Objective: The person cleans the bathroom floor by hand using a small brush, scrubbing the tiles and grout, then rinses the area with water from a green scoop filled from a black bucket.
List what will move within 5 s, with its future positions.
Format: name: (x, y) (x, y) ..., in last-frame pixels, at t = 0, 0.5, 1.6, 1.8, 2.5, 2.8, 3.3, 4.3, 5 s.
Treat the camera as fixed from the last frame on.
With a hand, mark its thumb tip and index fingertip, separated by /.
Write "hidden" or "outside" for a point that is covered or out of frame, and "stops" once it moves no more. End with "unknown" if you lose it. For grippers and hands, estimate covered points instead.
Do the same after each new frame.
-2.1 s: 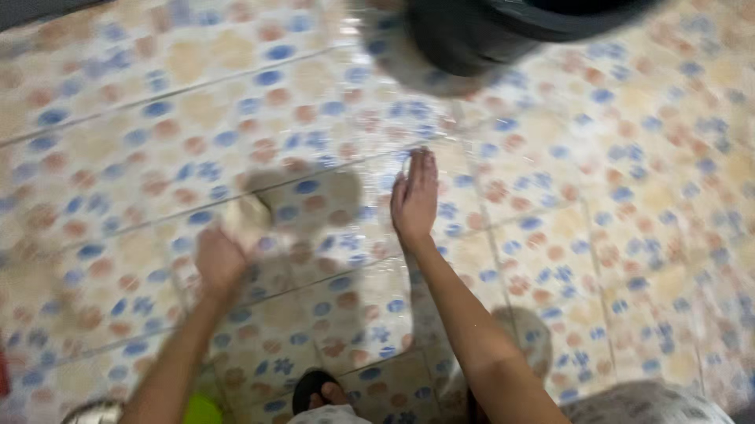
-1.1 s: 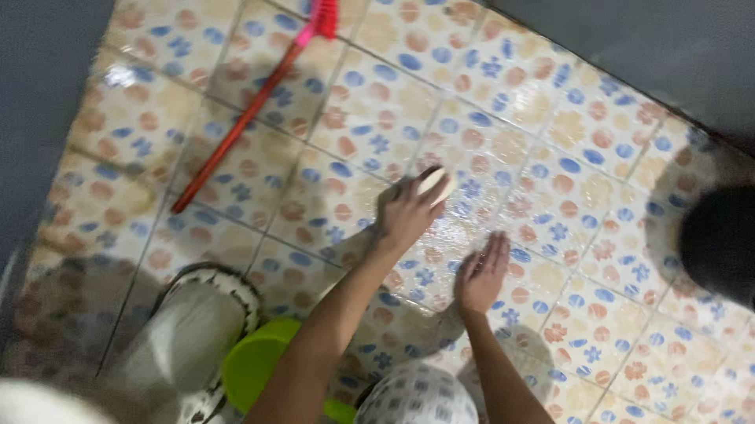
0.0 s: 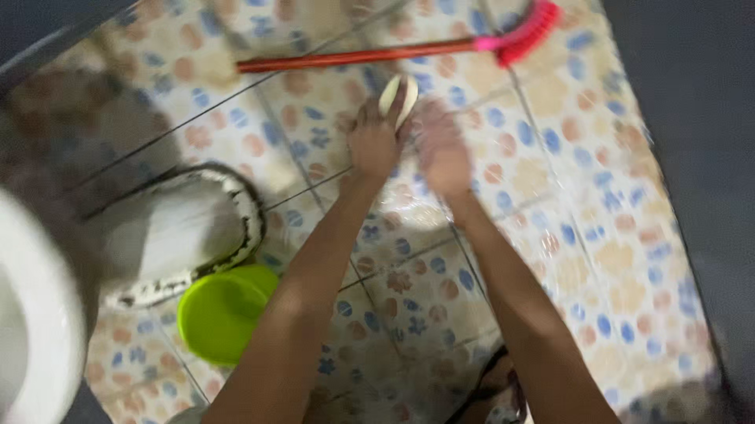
small cream scrub brush: (398, 102) (290, 258) (389, 332) (389, 332) (389, 332) (389, 332) (389, 332) hidden hidden
green plastic water scoop: (224, 316) (224, 316) (224, 316) (246, 297) outside outside outside outside outside
left hand: (401, 123)/(392, 87) (298, 268)/(251, 251) (306, 359)/(270, 357) (279, 354)/(256, 358) outside outside outside outside outside
right hand: (426, 142)/(430, 108) (311, 247)/(290, 228) (296, 273)/(270, 251) (298, 271)/(278, 245) (268, 366)/(251, 355) (217, 342)/(195, 331) (154, 376)/(136, 367) outside outside

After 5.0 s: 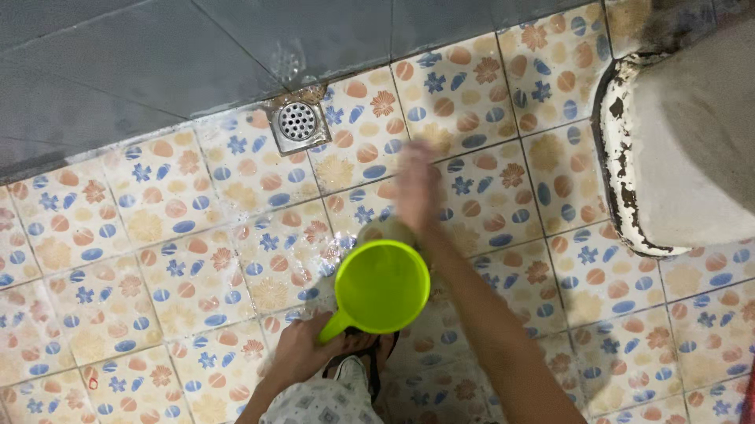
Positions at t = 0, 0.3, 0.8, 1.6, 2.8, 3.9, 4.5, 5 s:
small cream scrub brush: hidden hidden hidden hidden (508, 343) (558, 294) (616, 409) (572, 349)
green plastic water scoop: (382, 286) (354, 293) (348, 300) (357, 287) (504, 145) stops
long-handled red toilet brush: outside outside outside outside outside outside outside (641, 351)
white speckled soap bar: hidden hidden hidden hidden (615, 323) outside (754, 363) (636, 353)
left hand: (342, 340)/(335, 315) (325, 345)/(322, 331) (317, 351)/(309, 339) (323, 329)/(320, 315) (496, 371)/(527, 378) (555, 297)/(593, 309) outside (580, 385)/(604, 369)
right hand: (405, 176)/(415, 149) (356, 164)/(336, 145) (338, 162)/(313, 155) (410, 127)/(405, 102) (595, 327)/(633, 319) outside (747, 370)/outside (634, 372)/(640, 357)

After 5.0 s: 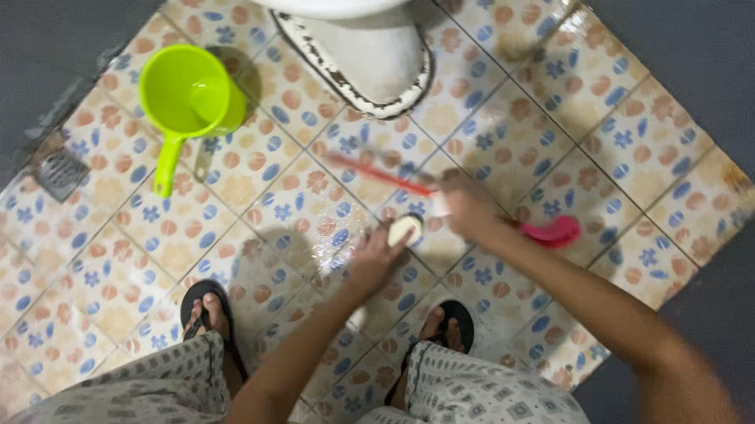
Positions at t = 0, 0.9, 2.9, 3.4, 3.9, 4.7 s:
small cream scrub brush: (402, 232) (339, 209) (448, 174) (511, 246) (531, 255) (554, 261)
long-handled red toilet brush: (454, 200) (134, 198) stops
white speckled soap bar: (439, 204) hidden (585, 76) (647, 149) (639, 165) (685, 211)
left hand: (403, 257)/(410, 232) (353, 223)/(338, 199) (452, 184)/(434, 166) (500, 259)/(521, 239) (538, 269)/(527, 239) (544, 266)/(557, 249)
right hand: (445, 220)/(444, 205) (386, 212)/(378, 186) (576, 80)/(588, 57) (635, 149)/(660, 132) (626, 167)/(666, 151) (701, 213)/(703, 199)

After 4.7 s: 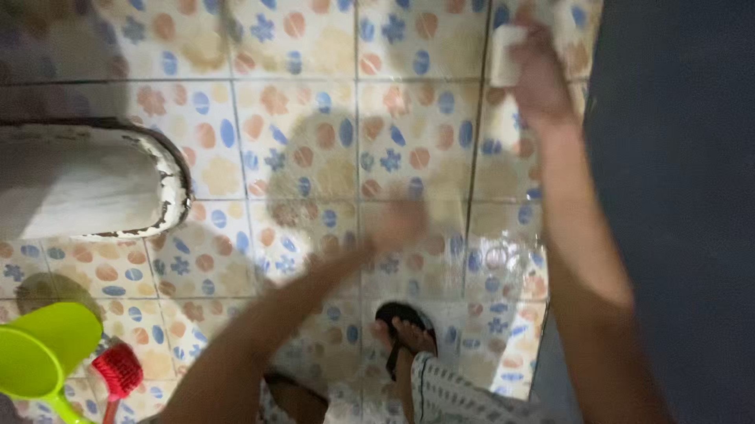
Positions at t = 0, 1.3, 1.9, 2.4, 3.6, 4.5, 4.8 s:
small cream scrub brush: (434, 206) (556, 120) (480, 47) (493, 21) (273, 190) (227, 271) (248, 240)
white speckled soap bar: (508, 55) (680, 82) (611, 88) (531, 53) hidden (217, 151) (239, 101)
left hand: (426, 221)/(430, 190) (538, 142)/(550, 118) (460, 79)/(479, 47) (476, 54)/(481, 30) (296, 205)/(273, 184) (233, 265)/(213, 288) (258, 242)/(248, 258)
right hand: (521, 47)/(517, 24) (741, 57)/(698, 24) (634, 61)/(621, 45) (545, 29)/(538, 12) (252, 51)/(231, 5) (230, 159)/(197, 139) (245, 117)/(228, 75)

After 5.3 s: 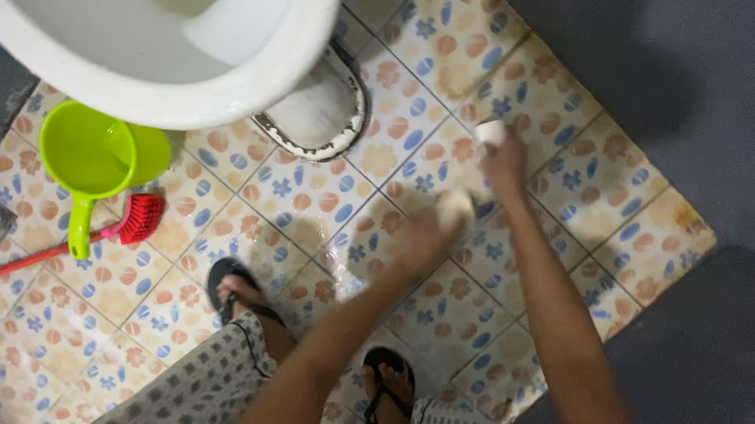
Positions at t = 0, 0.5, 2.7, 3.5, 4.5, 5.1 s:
small cream scrub brush: (453, 212) (431, 59) (376, 68) (422, 62) (427, 102) (247, 190)
white speckled soap bar: (490, 134) (636, 186) hidden hidden hidden hidden
left hand: (453, 238)/(453, 216) (448, 88)/(426, 72) (396, 82)/(366, 54) (441, 82)/(411, 46) (440, 127)/(424, 98) (278, 204)/(272, 195)
right hand: (483, 146)/(494, 131) (632, 195)/(650, 171) outside outside outside (402, 171)/(376, 165)

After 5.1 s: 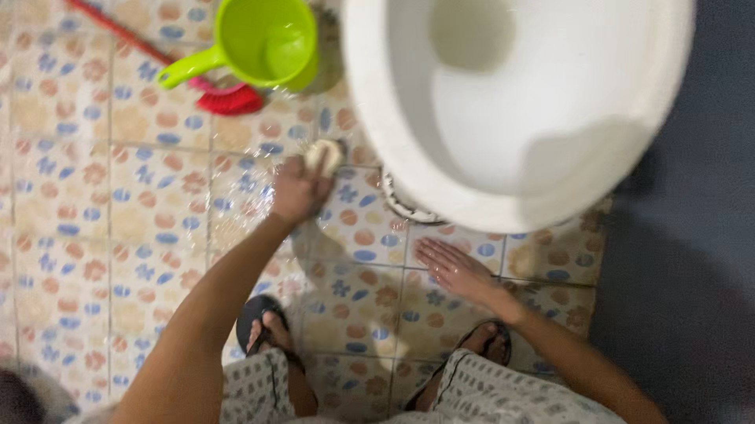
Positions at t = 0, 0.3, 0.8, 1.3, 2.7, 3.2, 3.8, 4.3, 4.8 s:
small cream scrub brush: (321, 160) (349, 217) (324, 215) (245, 178) (139, 209) (348, 193) (355, 194) (366, 127) (384, 102)
white speckled soap bar: hidden (447, 239) (440, 239) (314, 238) hidden (363, 236) (384, 240) (402, 243) (419, 252)
left hand: (330, 193)/(332, 182) (343, 223)/(335, 204) (324, 227)/(330, 207) (231, 167)/(255, 176) (164, 217)/(142, 199) (348, 207)/(357, 184) (344, 212)/(360, 180) (375, 148)/(369, 118) (394, 121)/(384, 89)
right hand: (432, 272)/(421, 248) (447, 255)/(443, 229) (450, 253)/(443, 231) (314, 245)/(302, 213) (226, 206)/(209, 190) (361, 259)/(349, 236) (380, 262)/(377, 235) (402, 242)/(402, 221) (414, 253)/(418, 235)

